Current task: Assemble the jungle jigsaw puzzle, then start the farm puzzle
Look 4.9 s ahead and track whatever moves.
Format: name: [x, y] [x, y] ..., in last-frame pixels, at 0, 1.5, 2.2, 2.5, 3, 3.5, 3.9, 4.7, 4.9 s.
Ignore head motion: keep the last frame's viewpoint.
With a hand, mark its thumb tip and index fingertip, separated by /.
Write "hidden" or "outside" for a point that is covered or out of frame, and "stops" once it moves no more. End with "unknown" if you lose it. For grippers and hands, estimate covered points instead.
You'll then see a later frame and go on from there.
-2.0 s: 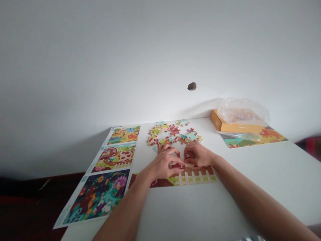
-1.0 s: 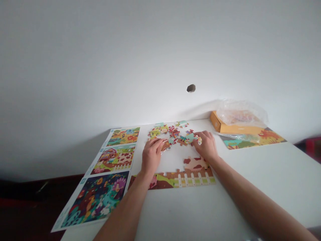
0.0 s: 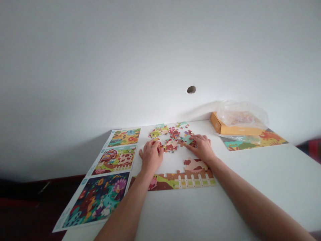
left hand: [160, 148]/[160, 143] [165, 151]/[168, 142] [164, 150]/[167, 143] [165, 150]/[167, 143] [162, 148]/[165, 143] [157, 147]/[158, 142] [165, 149]/[166, 142] [171, 154]/[165, 140] [171, 154]/[169, 141]
right hand: [187, 145]/[189, 139] [193, 147]/[189, 136] [194, 145]/[194, 136] [194, 144]/[192, 138] [185, 147]/[184, 135] [190, 141]/[191, 135] [189, 144]/[186, 136] [180, 154]/[179, 151] [179, 157]/[175, 145]

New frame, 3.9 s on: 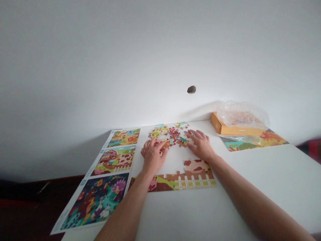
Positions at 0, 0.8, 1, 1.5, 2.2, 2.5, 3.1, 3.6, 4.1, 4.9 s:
green and pink puzzle piece: hidden hidden hidden hidden hidden [154, 148] [174, 157] [175, 159] [177, 166] [176, 167]
left hand: [165, 149]/[165, 143] [171, 154]/[165, 140] [171, 155]/[169, 142] [163, 148]/[152, 136] [163, 149]/[156, 135] [159, 150]/[156, 146] [175, 153]/[173, 145] [172, 153]/[173, 150] [177, 160]/[178, 160] [180, 175]/[176, 166]
right hand: [189, 144]/[186, 137] [180, 155]/[179, 151] [179, 157]/[175, 146] [185, 146]/[183, 143] [185, 149]/[182, 143] [183, 154]/[181, 147] [179, 154]/[178, 152] [180, 157]/[180, 156] [180, 162]/[181, 162] [181, 171]/[182, 160]

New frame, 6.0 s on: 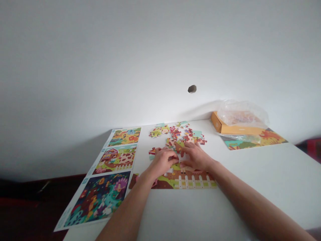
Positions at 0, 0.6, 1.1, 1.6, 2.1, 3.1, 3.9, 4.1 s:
green and pink puzzle piece: [177, 167] [177, 167] [177, 167] [181, 167] [184, 168] stops
left hand: [178, 160]/[178, 162] [178, 163]/[176, 163] [177, 162]/[176, 162] [169, 164]/[176, 162] [172, 163]/[178, 161] [169, 152]/[168, 141] [168, 150]/[170, 145] [164, 149]/[168, 144]
right hand: [181, 164]/[183, 157] [187, 159]/[186, 161] [185, 160]/[183, 159] [177, 178]/[175, 172] [186, 177]/[182, 174] [185, 147]/[185, 144] [185, 149]/[182, 144] [189, 144]/[190, 137]

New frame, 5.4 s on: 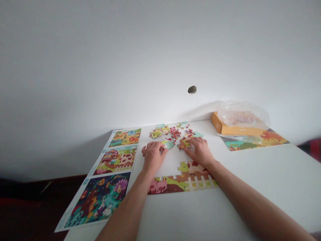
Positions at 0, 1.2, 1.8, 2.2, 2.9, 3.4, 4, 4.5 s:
yellow-green puzzle piece: hidden hidden hidden [161, 141] [171, 143] [176, 153] [174, 167] [175, 170]
left hand: [165, 150]/[164, 148] [165, 149]/[160, 140] [167, 149]/[161, 139] [162, 147]/[160, 144] [164, 146]/[166, 142] [172, 153]/[175, 145] [173, 158]/[174, 161] [174, 162]/[173, 164]
right hand: [186, 149]/[186, 142] [187, 147]/[186, 143] [190, 148]/[187, 137] [188, 147]/[186, 139] [184, 149]/[181, 140] [181, 153]/[178, 148] [179, 161]/[181, 161] [178, 162]/[180, 164]

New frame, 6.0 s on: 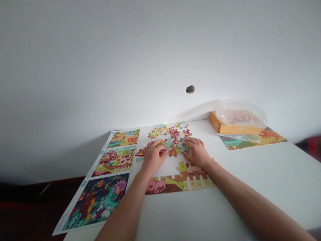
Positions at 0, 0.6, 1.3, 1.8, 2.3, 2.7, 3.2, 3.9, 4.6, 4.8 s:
red and blue striped puzzle piece: hidden hidden hidden hidden hidden hidden hidden [186, 133] [178, 147] [177, 152]
left hand: [166, 151]/[166, 151] [158, 148]/[158, 145] [166, 152]/[165, 151] [152, 148]/[156, 141] [164, 151]/[164, 146] [171, 156]/[171, 150] [167, 153]/[171, 148] [166, 152]/[169, 146] [173, 151]/[174, 142] [171, 152]/[174, 147]
right hand: [184, 152]/[182, 144] [187, 155]/[180, 148] [186, 148]/[182, 144] [187, 151]/[181, 146] [196, 145]/[191, 139] [188, 148]/[185, 145] [185, 148]/[184, 139] [190, 146]/[187, 136] [178, 153]/[179, 139] [178, 153]/[176, 145]

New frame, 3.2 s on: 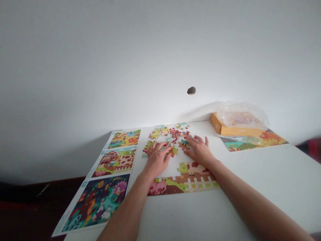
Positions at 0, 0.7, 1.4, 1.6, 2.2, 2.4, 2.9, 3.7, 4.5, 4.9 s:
red and blue striped puzzle piece: hidden [187, 134] [179, 148] [178, 153] [175, 165] [174, 166] [174, 166] [158, 145] stops
brown and teal puzzle piece: [184, 144] [183, 149] stops
left hand: [168, 154]/[172, 149] [167, 153]/[170, 146] [174, 152]/[176, 143] [172, 153]/[175, 148] [178, 174]/[180, 163] [178, 177]/[179, 164] [178, 176]/[179, 165] [160, 146]/[162, 141] [162, 148]/[165, 146] [171, 155]/[176, 156]
right hand: [186, 150]/[185, 140] [191, 147]/[188, 137] [179, 154]/[180, 140] [179, 154]/[177, 146] [194, 153]/[191, 146] [197, 156]/[194, 145] [193, 153]/[188, 144] [188, 156]/[183, 145] [192, 151]/[186, 146] [190, 156]/[184, 147]

